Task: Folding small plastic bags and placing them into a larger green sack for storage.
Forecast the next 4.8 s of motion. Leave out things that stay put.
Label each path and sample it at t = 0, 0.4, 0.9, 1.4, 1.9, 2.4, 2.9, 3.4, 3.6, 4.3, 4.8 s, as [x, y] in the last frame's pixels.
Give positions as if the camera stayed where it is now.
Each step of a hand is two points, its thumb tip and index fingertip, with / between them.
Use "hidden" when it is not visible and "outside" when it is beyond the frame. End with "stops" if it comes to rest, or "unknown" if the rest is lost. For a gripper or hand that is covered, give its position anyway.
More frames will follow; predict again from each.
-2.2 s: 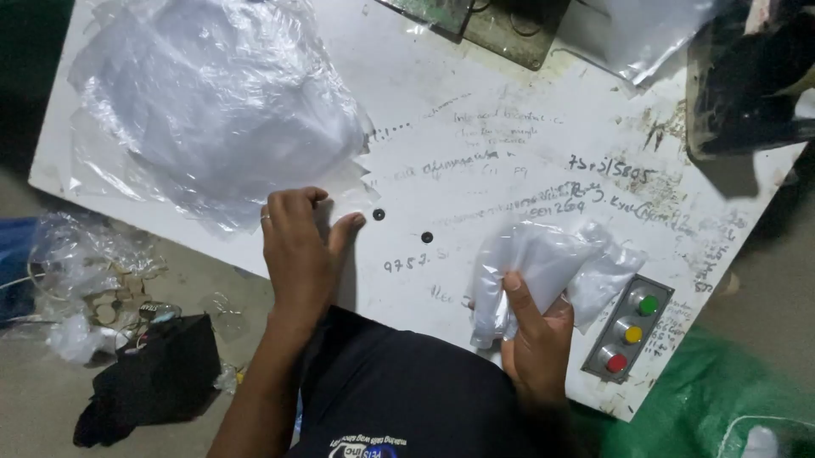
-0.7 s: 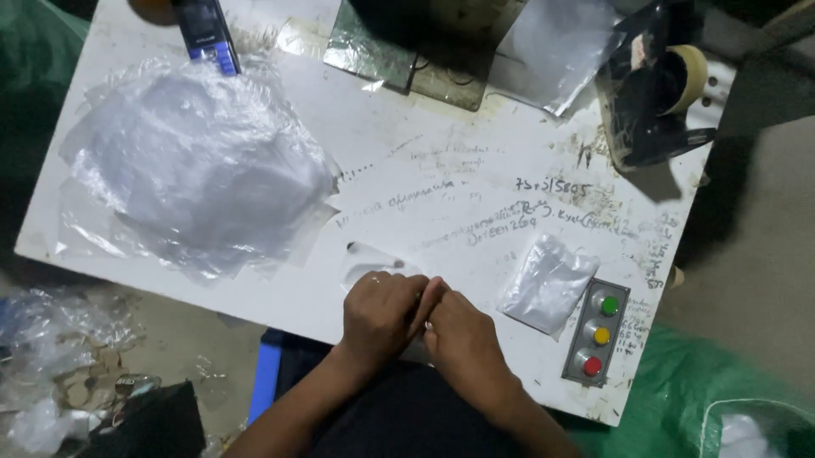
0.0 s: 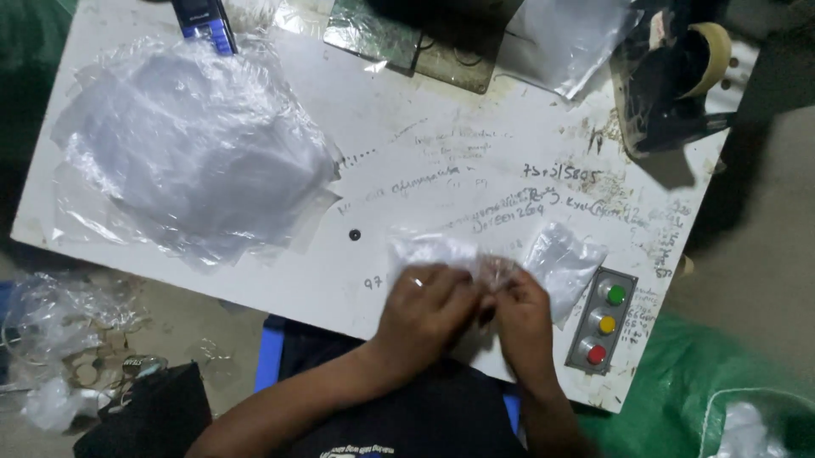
folded clear plastic bag bundle: [439, 257] [453, 242] [440, 265] [421, 309] [424, 313] [430, 259] [444, 256] [482, 308] [485, 318] [492, 268] [465, 274]
folded plastic bag packet: [563, 267] [563, 267] [563, 267] [563, 267] [563, 267] [563, 267] [563, 267] [563, 267] [563, 267] [500, 250] hidden
left hand: [488, 299]/[482, 286] [449, 265]/[457, 229] [432, 255]/[436, 257] [422, 285]/[414, 279] [426, 299]/[418, 288] [439, 296]/[432, 296] [470, 296]/[463, 301] [475, 292]/[456, 292] [480, 294]/[463, 287] [477, 284]/[454, 243] [463, 284]/[439, 271]
right hand: [487, 281]/[481, 266] [452, 271]/[469, 258] [448, 306]/[456, 275] [445, 293]/[444, 285] [465, 288]/[473, 257] [724, 86]/[727, 108] [641, 217]/[630, 245] [483, 286]/[507, 274] [484, 305]/[495, 304] [487, 248]/[532, 229] [483, 265]/[470, 264]

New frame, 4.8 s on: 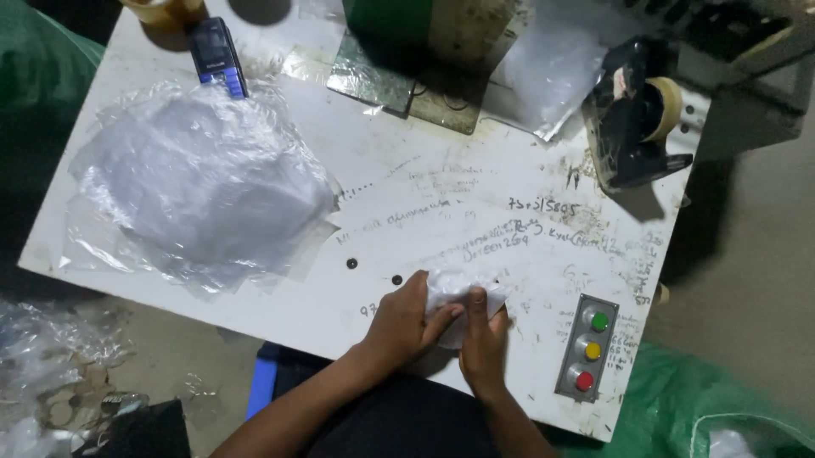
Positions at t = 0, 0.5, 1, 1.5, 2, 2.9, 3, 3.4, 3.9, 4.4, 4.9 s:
folded clear plastic bag bundle: [458, 299] [459, 303] [785, 441] hidden hidden hidden hidden hidden hidden hidden hidden
stack of clear plastic bags: [548, 70] [548, 70] [548, 70] [548, 70] [548, 70] [557, 44] [553, 44] [579, 94] [637, 253] [471, 370] [480, 320]
stack of clear plastic bags: hidden hidden hidden hidden hidden outside outside outside [434, 221] [432, 206] [432, 206]
left hand: [457, 309]/[435, 297] [449, 312]/[439, 297] [475, 303]/[470, 284] [476, 296]/[470, 285] [474, 292]/[470, 284] outside outside outside [462, 199]/[428, 169] [422, 402]/[413, 389] [425, 349]/[406, 300]
right hand: [476, 290]/[463, 290] [470, 297]/[472, 294] [556, 358]/[560, 345] outside outside [607, 69]/[590, 74] [572, 46]/[569, 54] [571, 140]/[615, 154] [618, 268]/[652, 254] [487, 383]/[486, 366] [476, 348]/[486, 322]

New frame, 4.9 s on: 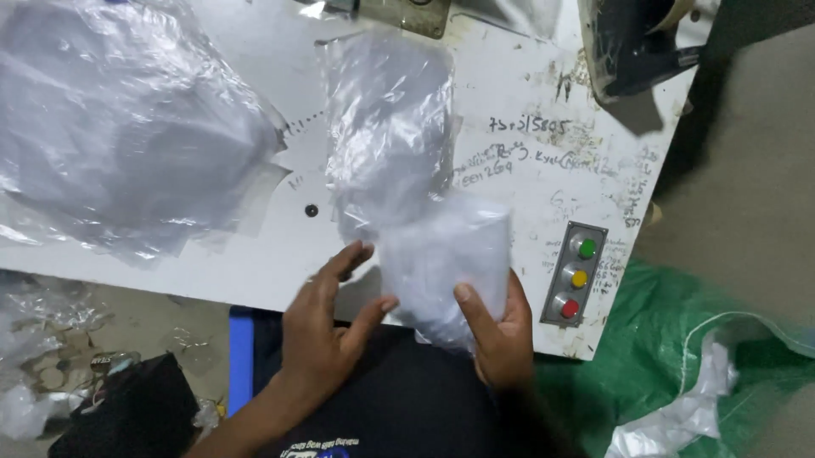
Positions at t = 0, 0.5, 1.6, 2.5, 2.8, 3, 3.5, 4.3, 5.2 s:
stack of clear plastic bags: [446, 270] [464, 242] [377, 285] [407, 260] [403, 249] [461, 214] [448, 262] [446, 263] [465, 288]
left hand: [392, 301]/[365, 249] [365, 404]/[424, 331] [362, 251]/[364, 250] [405, 241]/[397, 239] [474, 298]/[467, 284] [444, 250]/[446, 235] [442, 241]/[462, 208] [440, 244]/[441, 240] [458, 253]/[451, 253]
right hand: [450, 292]/[461, 261] [445, 268]/[459, 228] [390, 284]/[394, 256] [419, 284]/[416, 246] [458, 272]/[443, 269] [520, 234]/[511, 217] [474, 250]/[476, 228] [447, 310]/[454, 278] [476, 262]/[479, 247]

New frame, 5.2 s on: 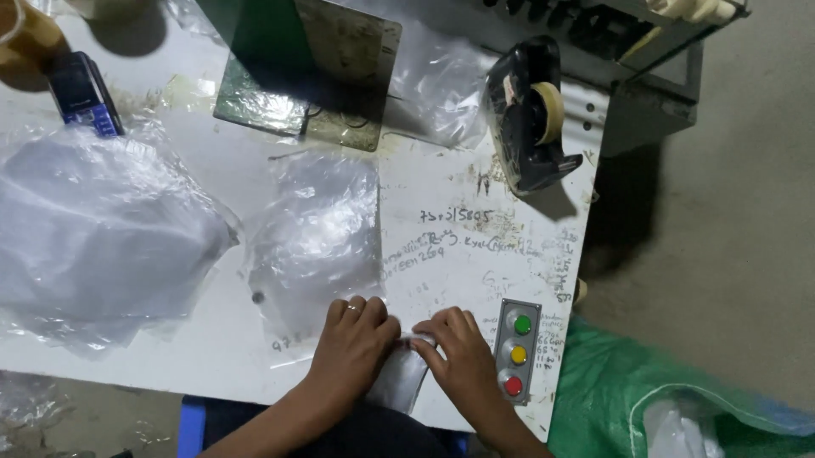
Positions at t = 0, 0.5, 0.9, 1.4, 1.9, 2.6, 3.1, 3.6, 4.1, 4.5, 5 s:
stack of clear plastic bags: [401, 371] [422, 289] [420, 296] [421, 301] [471, 305] stops
stack of clear plastic bags: [318, 242] [318, 242] [318, 242] [318, 242] [318, 242] [318, 242] [323, 243] [364, 259] [332, 399] [319, 374] [363, 341]
left hand: [396, 336]/[388, 337] [430, 328]/[422, 336] [439, 323]/[433, 331] [460, 331]/[454, 331] [302, 323]/[287, 319] [283, 266]/[252, 240] [338, 238]/[303, 236] [357, 301]/[339, 273] [324, 393]/[322, 414] [290, 372]/[300, 358] [139, 278]/[144, 283]
right hand: [412, 345]/[416, 330] [576, 143]/[582, 154] [562, 185]/[571, 208] [471, 320]/[470, 333] [474, 296]/[499, 268] [348, 227]/[381, 195] [356, 236]/[383, 204] [381, 323]/[422, 241] outside/[357, 390] [312, 387]/[349, 332] [351, 351]/[373, 312]

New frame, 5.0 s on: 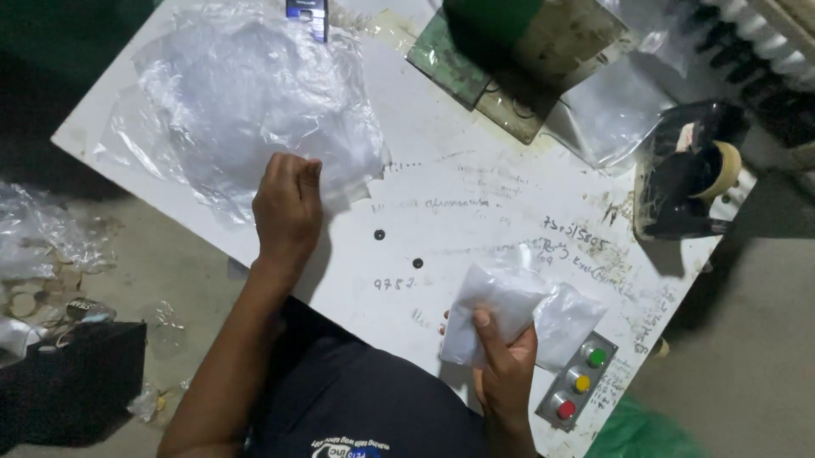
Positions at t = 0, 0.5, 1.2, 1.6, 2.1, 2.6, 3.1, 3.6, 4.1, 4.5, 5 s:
stack of clear plastic bags: [494, 309] [468, 305] [445, 267] [447, 251] [501, 255] [488, 259] [448, 322] [436, 322] [439, 328] [477, 280] [478, 268]
left hand: [324, 176]/[310, 182] [395, 230]/[380, 238] [468, 273]/[459, 274] [484, 300]/[482, 291] [477, 281]/[495, 263] [472, 268]/[483, 252] [452, 300]/[457, 292] [433, 296]/[428, 293] [440, 296]/[435, 288] [459, 293]/[452, 291] [476, 297]/[472, 299]
right hand: [480, 314]/[497, 288] [455, 315]/[472, 276] [446, 319]/[441, 282] [468, 296]/[460, 265] [547, 289]/[530, 274] [488, 275]/[497, 262] [456, 324]/[489, 287] [462, 305]/[461, 295] [459, 300]/[462, 292] [639, 254]/[654, 251] [724, 255]/[724, 273]

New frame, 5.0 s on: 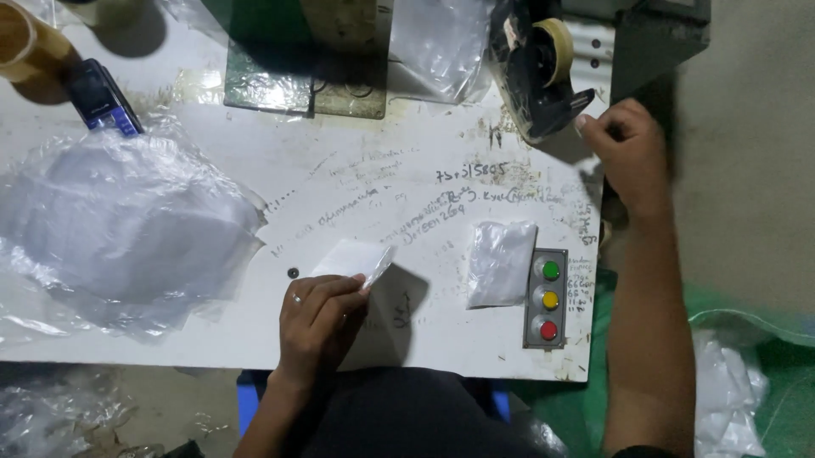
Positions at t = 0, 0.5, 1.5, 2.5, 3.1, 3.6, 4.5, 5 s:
stack of clear plastic bags: [354, 267] [383, 261] [429, 300] hidden hidden hidden hidden hidden
left hand: [366, 293]/[362, 298] [408, 291]/[403, 294] [395, 294]/[383, 275] [391, 298]/[388, 287] [390, 299]/[388, 288] [380, 292]/[376, 276] [94, 9]/outside [101, 19]/[157, 45]
right hand: [589, 123]/[597, 139] [424, 264]/[430, 283] [429, 292]/[448, 262] unknown

